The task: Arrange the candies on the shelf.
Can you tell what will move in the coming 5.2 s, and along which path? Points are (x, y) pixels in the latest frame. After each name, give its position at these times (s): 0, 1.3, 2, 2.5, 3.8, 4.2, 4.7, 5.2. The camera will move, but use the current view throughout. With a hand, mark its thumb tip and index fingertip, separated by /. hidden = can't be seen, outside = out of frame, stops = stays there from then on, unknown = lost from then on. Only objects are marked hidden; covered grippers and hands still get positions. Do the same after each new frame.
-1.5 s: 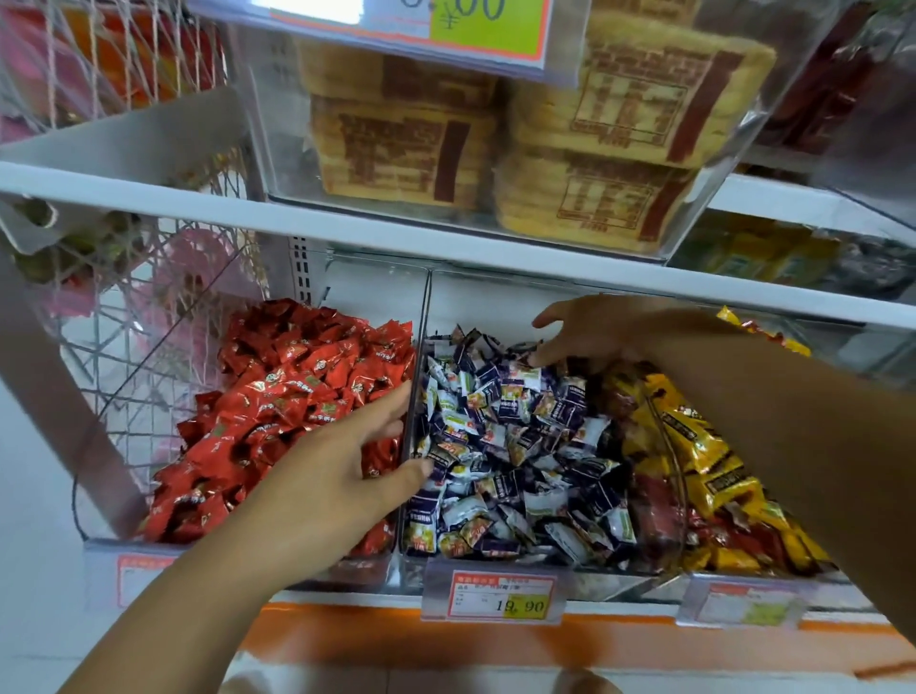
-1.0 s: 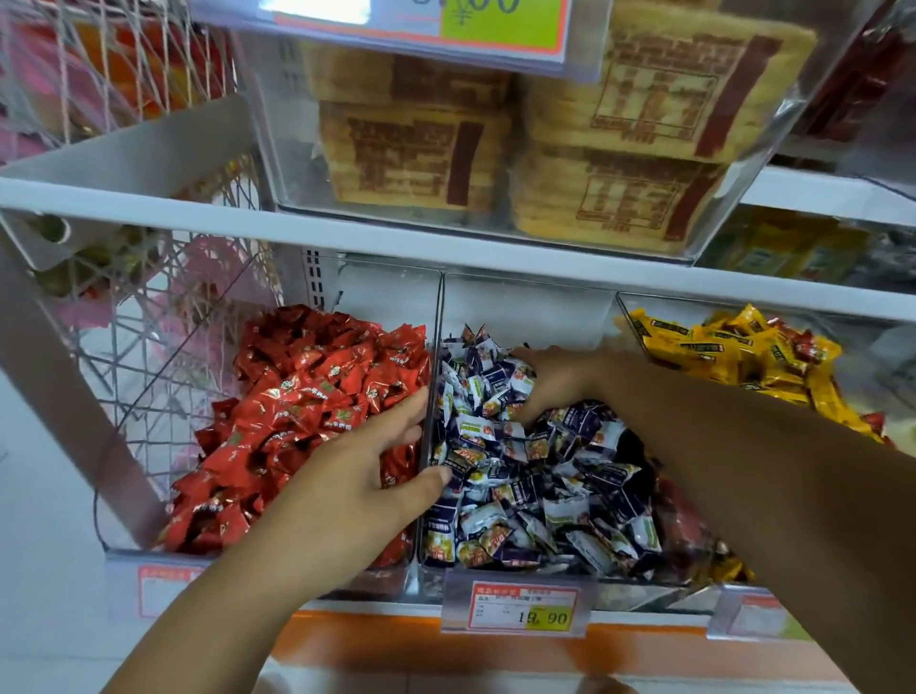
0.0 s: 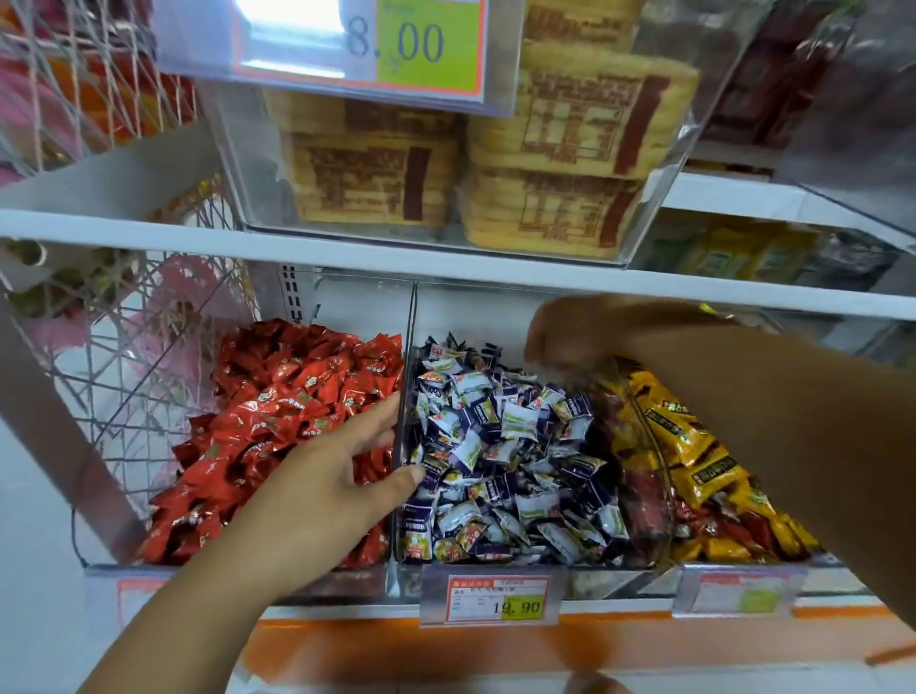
left hand: (424, 471)/(418, 391) (423, 460)/(401, 373) (418, 467)/(407, 375) (421, 471)/(419, 395) (422, 473)/(414, 380) stops
right hand: (541, 366)/(538, 362) (376, 323)/(377, 310) (502, 410)/(485, 351) (461, 473)/(434, 412) (419, 500)/(408, 460) (469, 463)/(441, 446) (522, 423)/(490, 416) (590, 531)/(468, 433)

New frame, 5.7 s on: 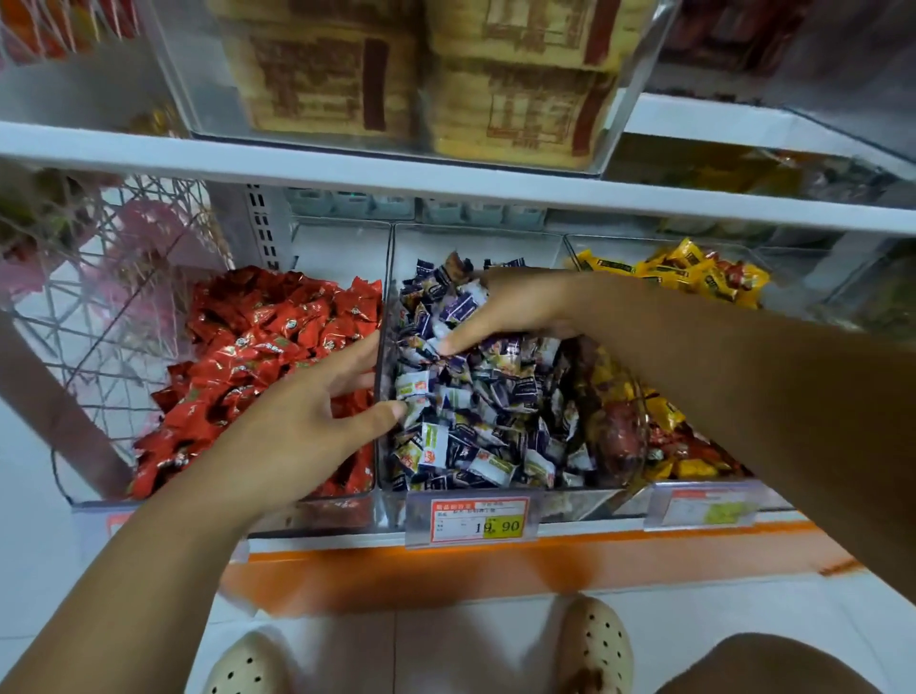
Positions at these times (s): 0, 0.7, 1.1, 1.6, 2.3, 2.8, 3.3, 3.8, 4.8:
red wrapped candy: hidden hidden hidden hidden hidden hidden (496, 385) (448, 351) (329, 266)
left hand: (404, 408)/(402, 327) (407, 402)/(390, 316) (406, 403)/(387, 319) (408, 404)/(393, 318) (400, 404)/(388, 319) (401, 404)/(383, 320) stops
right hand: (446, 348)/(463, 288) (508, 391)/(459, 321) (498, 416)/(438, 328) (481, 476)/(455, 356) (507, 344)/(486, 275) (534, 419)/(518, 373) (500, 387)/(499, 325) (499, 348)/(472, 303) (331, 249)/(344, 240)

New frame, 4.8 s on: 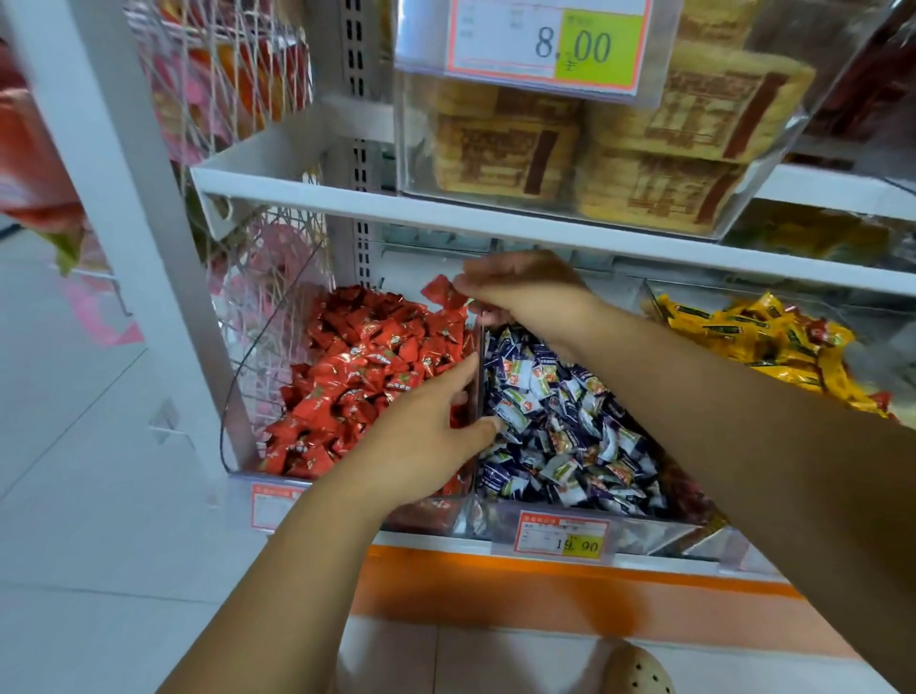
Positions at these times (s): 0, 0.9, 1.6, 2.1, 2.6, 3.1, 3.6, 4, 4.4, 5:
right hand: (451, 280)/(457, 272) (557, 407)/(529, 361) (587, 498)/(526, 406) (572, 400)/(576, 405) (580, 374)/(566, 315) (589, 470)/(541, 428) (592, 464)/(536, 393) (583, 445)/(530, 405) (573, 447)/(545, 429) (585, 395)/(588, 355)

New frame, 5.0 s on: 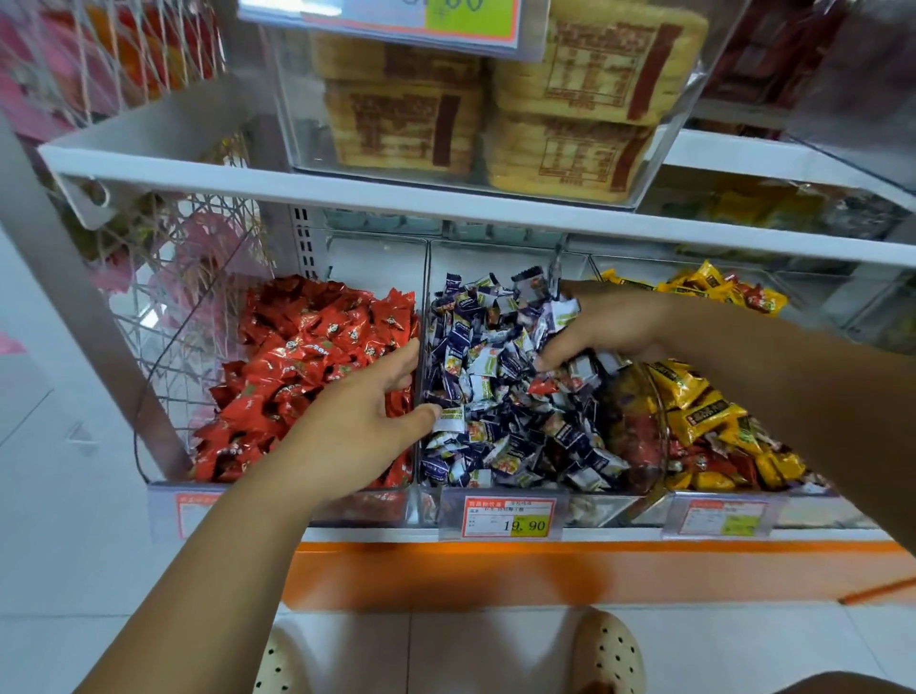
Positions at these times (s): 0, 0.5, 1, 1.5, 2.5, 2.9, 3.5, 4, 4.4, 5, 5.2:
red wrapped candy: (541, 386) (541, 386) (497, 420) hidden hidden hidden hidden hidden hidden hidden hidden
left hand: (437, 405)/(426, 328) (439, 408)/(430, 329) (443, 407)/(432, 330) (439, 405)/(421, 326) (440, 403)/(422, 325) (442, 404)/(425, 326) (446, 409)/(443, 329) (442, 409)/(440, 330) (453, 404)/(441, 339) (430, 408)/(433, 359) (439, 408)/(438, 334)
right hand: (528, 374)/(536, 334) (510, 377)/(493, 318) (494, 432)/(485, 416) (528, 342)/(523, 339) (500, 318)/(487, 310) (473, 428)/(507, 353) (473, 353)/(524, 325) (486, 338)/(515, 323) (454, 337)/(501, 336) (463, 371)/(477, 339) (445, 375)/(439, 343)

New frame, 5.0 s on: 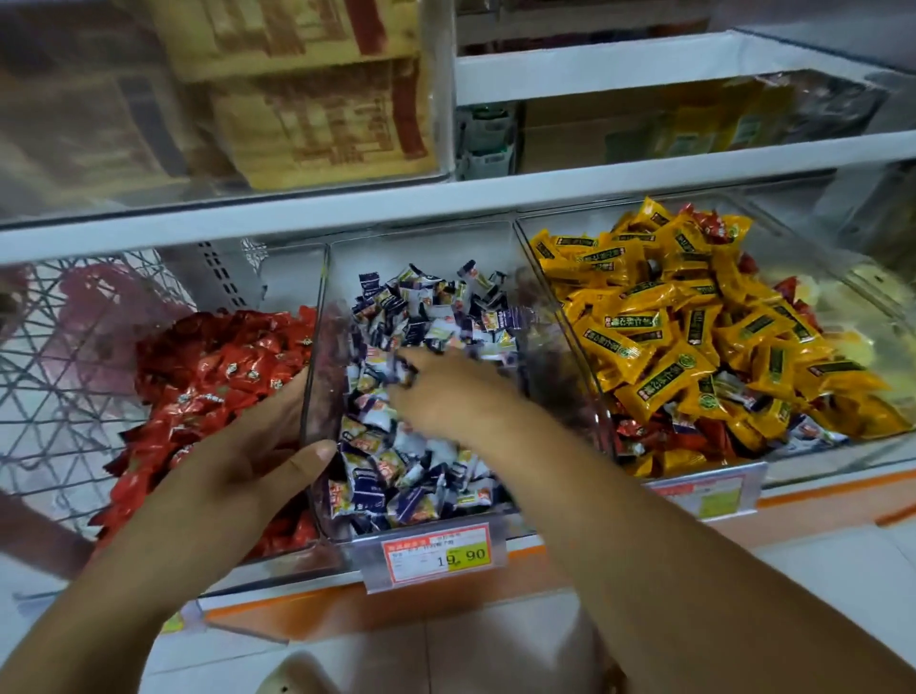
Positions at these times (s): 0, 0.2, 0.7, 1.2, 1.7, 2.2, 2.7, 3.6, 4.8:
bunch of red wrapped candies: hidden hidden hidden hidden hidden hidden hidden (654, 431) (658, 372)
left hand: (333, 446)/(335, 386) (333, 450)/(326, 360) (334, 445)/(317, 355) (333, 447)/(311, 357) (334, 442)/(310, 353) (337, 440)/(311, 352) (495, 409)/(473, 326) (628, 385)/(633, 347) (691, 414)/(667, 305)
right hand: (387, 386)/(406, 342) (355, 400)/(351, 361) (415, 398)/(421, 382) (446, 419)/(426, 398) (397, 453)/(388, 409) (393, 469)/(400, 368) (694, 352)/(630, 325) (690, 410)/(676, 359) (678, 361)/(675, 355)

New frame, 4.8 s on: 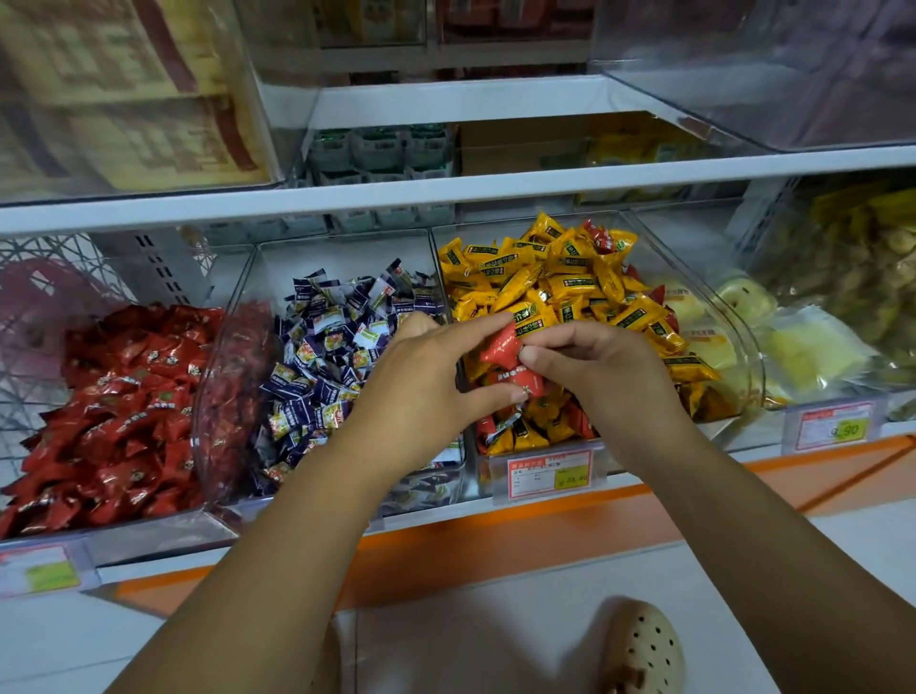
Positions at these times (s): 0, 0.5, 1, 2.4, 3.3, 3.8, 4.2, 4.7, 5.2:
bunch of red wrapped candies: (507, 358) (455, 320) (415, 349) hidden hidden hidden hidden hidden hidden
red wrapped candy: hidden hidden hidden hidden hidden (530, 336) (466, 308) (467, 315) (462, 307)
red wrapped candy: hidden hidden hidden hidden hidden hidden hidden (555, 338) (527, 320)
left hand: (528, 392)/(517, 302) (473, 328)/(494, 311) (448, 346)/(452, 317) (118, 323)/(109, 296) (540, 368)/(551, 342) (546, 364)/(557, 319) (475, 324)/(472, 312) (476, 330)/(476, 301) (482, 315)/(478, 310)
right hand: (525, 350)/(521, 343) (521, 355)/(512, 351) (473, 397)/(469, 380) (387, 327)/(367, 307) (557, 408)/(594, 421) (535, 330)/(534, 333) (549, 343)/(542, 328) (541, 336)/(528, 324) (545, 310)/(534, 305)

